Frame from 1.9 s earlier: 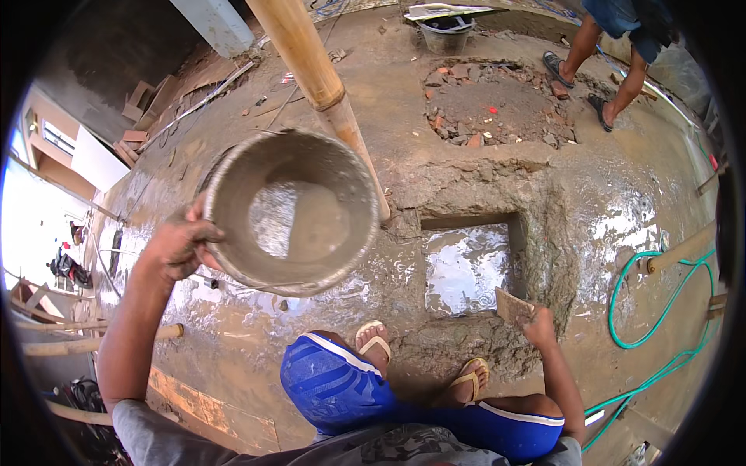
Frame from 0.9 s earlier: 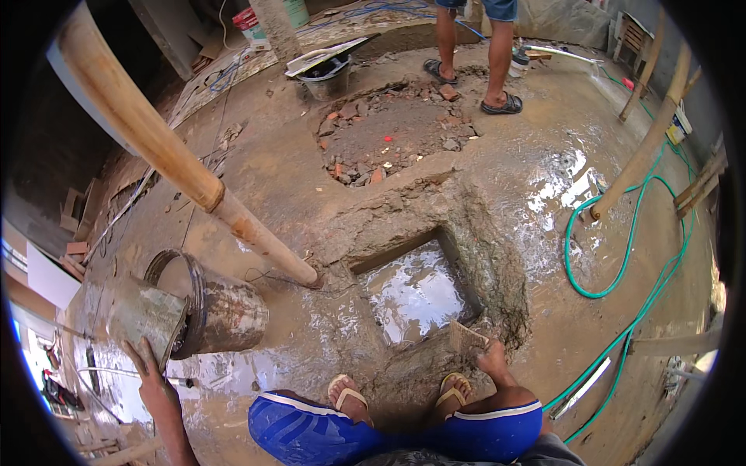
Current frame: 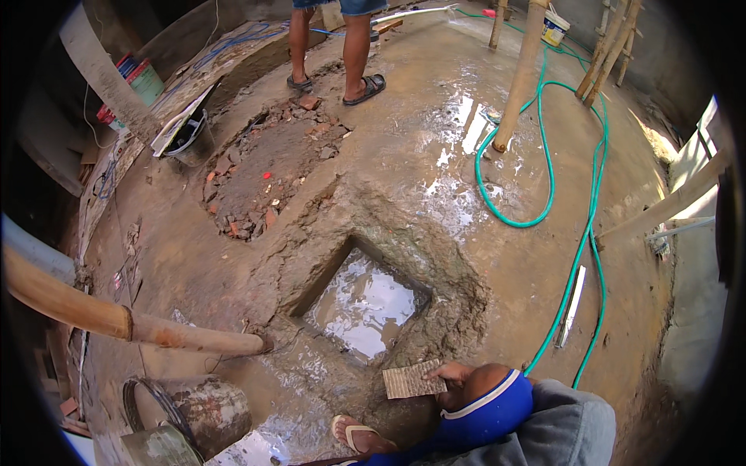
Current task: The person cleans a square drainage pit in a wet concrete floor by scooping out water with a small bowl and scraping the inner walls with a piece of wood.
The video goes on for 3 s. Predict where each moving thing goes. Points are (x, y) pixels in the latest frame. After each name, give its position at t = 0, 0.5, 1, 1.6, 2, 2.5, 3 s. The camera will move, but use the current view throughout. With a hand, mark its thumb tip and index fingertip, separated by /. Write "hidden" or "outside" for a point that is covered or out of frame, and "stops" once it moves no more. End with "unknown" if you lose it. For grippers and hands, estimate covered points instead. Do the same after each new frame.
small muddy grey bucket: (161, 450) (156, 446) (156, 453) outside (120, 440) (286, 428) (291, 459)
flat ridged piece of wood: (414, 380) (412, 380) (415, 384) (417, 359) (413, 316) (370, 326) (341, 342)
right hand: (440, 383)/(435, 378) (441, 389)/(436, 384) (441, 392)/(435, 386) (427, 357)/(426, 351) (419, 315)/(420, 305) (373, 326)/(380, 316) (336, 344)/(345, 339)

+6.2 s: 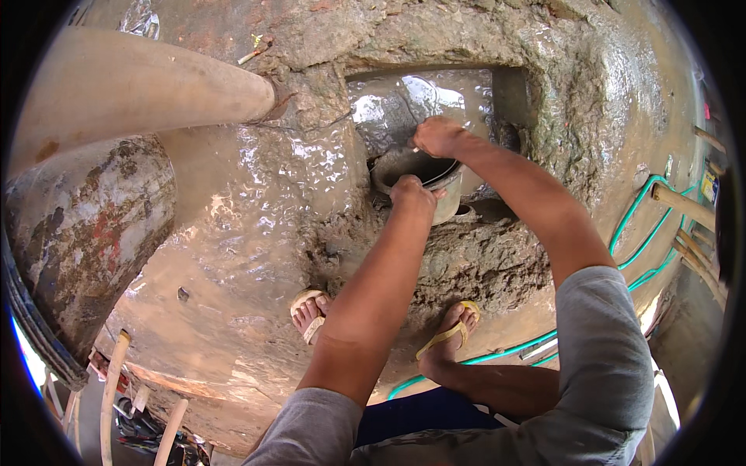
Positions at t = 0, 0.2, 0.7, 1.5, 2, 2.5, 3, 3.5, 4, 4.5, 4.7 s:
small muddy grey bucket: (417, 181) (417, 174) (424, 174) (416, 165) (415, 164) (419, 169) (423, 167) (427, 165) (428, 152) (381, 265) (84, 418)
flat ridged piece of wood: (414, 142) (405, 102) (435, 100) (471, 79) (477, 89) (445, 117) (426, 131) (464, 134) (514, 197) (549, 234) (530, 234)
left hand: (415, 174)/(415, 169) (416, 176)/(414, 172) (428, 172)/(422, 170) (428, 169)/(385, 166) (424, 171)/(397, 167) (432, 172)/(395, 168) (434, 172)/(391, 165) (431, 184)/(391, 150) (415, 172)/(404, 159) (238, 384)/(183, 254) unknown
right hand: (426, 141)/(428, 141) (425, 120)/(427, 121) (441, 118)/(440, 119) (479, 96)/(470, 87) (480, 107)/(473, 97) (447, 132)/(446, 133) (439, 137)/(437, 135) (456, 144)/(453, 143) (529, 219)/(527, 199) (549, 248)/(552, 234) (530, 247)/(532, 234)

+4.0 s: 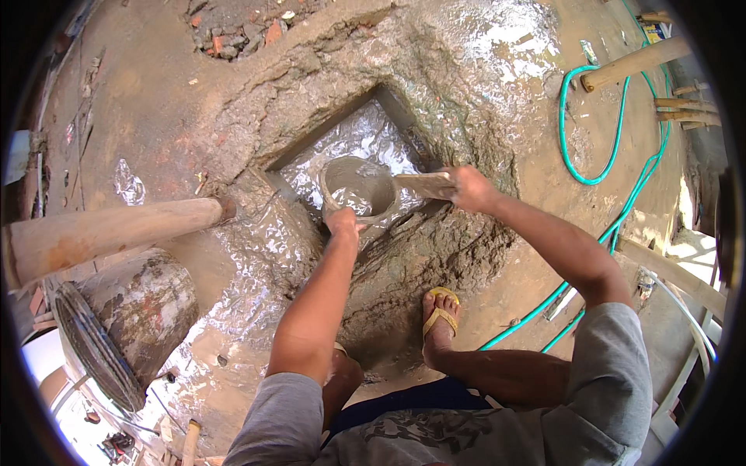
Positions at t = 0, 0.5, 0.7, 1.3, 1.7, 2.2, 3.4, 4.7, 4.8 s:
small muddy grey bucket: (358, 190) (255, 248) (129, 367) (86, 405) (90, 415) (119, 434) (91, 368) (165, 354) (208, 339)
flat ridged piece of wood: (425, 185) (471, 199) (449, 210) (438, 213) (447, 236) (465, 236) (573, 234) (547, 238) (544, 239)
left hand: (353, 209)/(344, 204) (207, 331)/(183, 276) (124, 440)/(93, 392) unknown
right hand: (448, 195)/(441, 180) (478, 207)/(473, 194) (455, 216)/(451, 205) (447, 219)/(439, 206) (454, 240)/(447, 229) (472, 241)/(468, 230) (575, 238)/(572, 229) (551, 249)/(547, 246) (546, 251)/(544, 247)

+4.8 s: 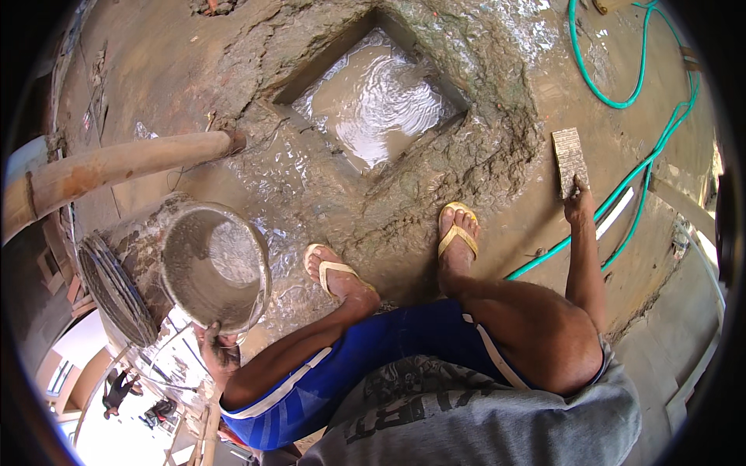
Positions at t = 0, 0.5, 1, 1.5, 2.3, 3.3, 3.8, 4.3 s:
small muddy grey bucket: (216, 267) (250, 284) stops
flat ridged piece of wood: (570, 162) (567, 164) (564, 164) (561, 168) (551, 158) stops
left hand: (215, 329)/(199, 309) (211, 336)/(219, 331) (109, 317)/(91, 311) (103, 296)/(92, 287) (112, 277)/(103, 278) (116, 298)/(116, 297) (115, 312)/(112, 310) (198, 362)/(180, 358)
right hand: (573, 177)/(571, 173) (571, 178)/(570, 178) (566, 183)/(565, 182) (557, 195)/(553, 195) (487, 223)/(490, 217) (456, 227)/(453, 221) (460, 230)/(455, 221) (496, 197)/(494, 189)

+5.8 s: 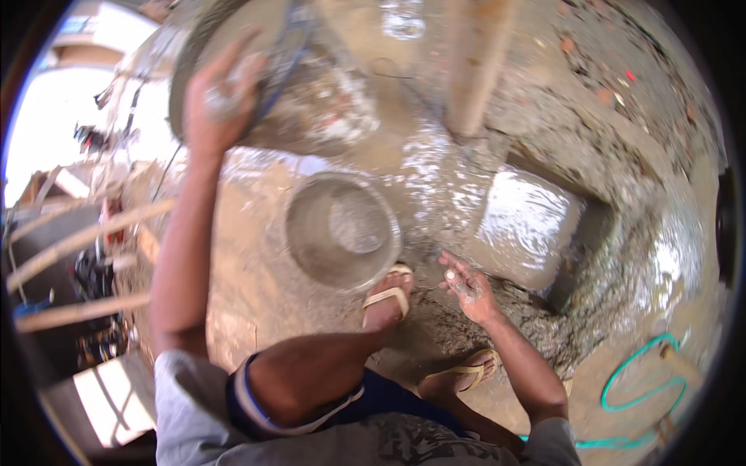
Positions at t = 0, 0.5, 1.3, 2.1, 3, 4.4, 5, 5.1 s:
long white metal strip: (525, 443) (525, 443) (525, 443) (565, 393) (531, 270) (535, 266) (558, 266) (559, 266)
left hand: (259, 58)/(257, 33) (271, 69)/(267, 59) (244, 161)/(223, 117) (499, 363)/(505, 341) (500, 273)/(500, 262) (513, 265)/(510, 255) (557, 270)/(558, 262) (556, 269)/(557, 261)
right hand: (445, 275)/(443, 258) (362, 269)/(375, 244) (562, 440)/(563, 441) (522, 408)/(522, 405) (632, 302)/(649, 306) (633, 302)/(649, 304) unknown

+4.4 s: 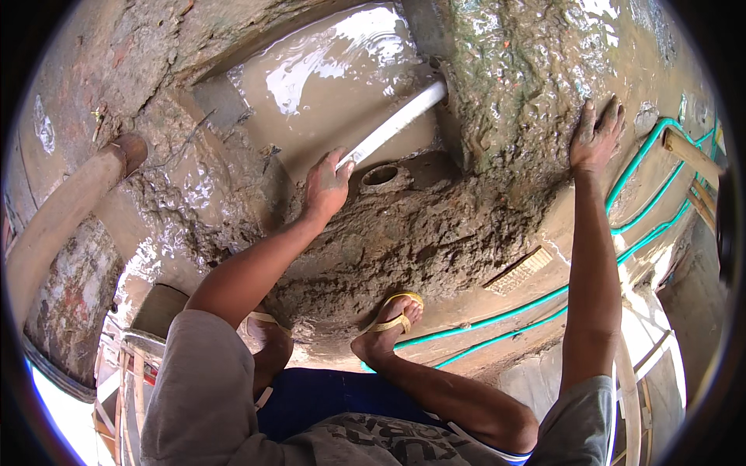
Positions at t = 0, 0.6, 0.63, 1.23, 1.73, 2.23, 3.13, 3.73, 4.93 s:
long white metal strip: (389, 128) (436, 93) (436, 93) (395, 118) (406, 102) (415, 88) (396, 119) hidden hidden
left hand: (351, 159)/(342, 145) (436, 101)/(432, 88) (434, 101)/(430, 88) (351, 146)/(345, 128) (436, 91)/(437, 86) (406, 98)/(397, 90) (358, 146)/(354, 126) (428, 82)/(432, 83) (448, 74)/(451, 74)

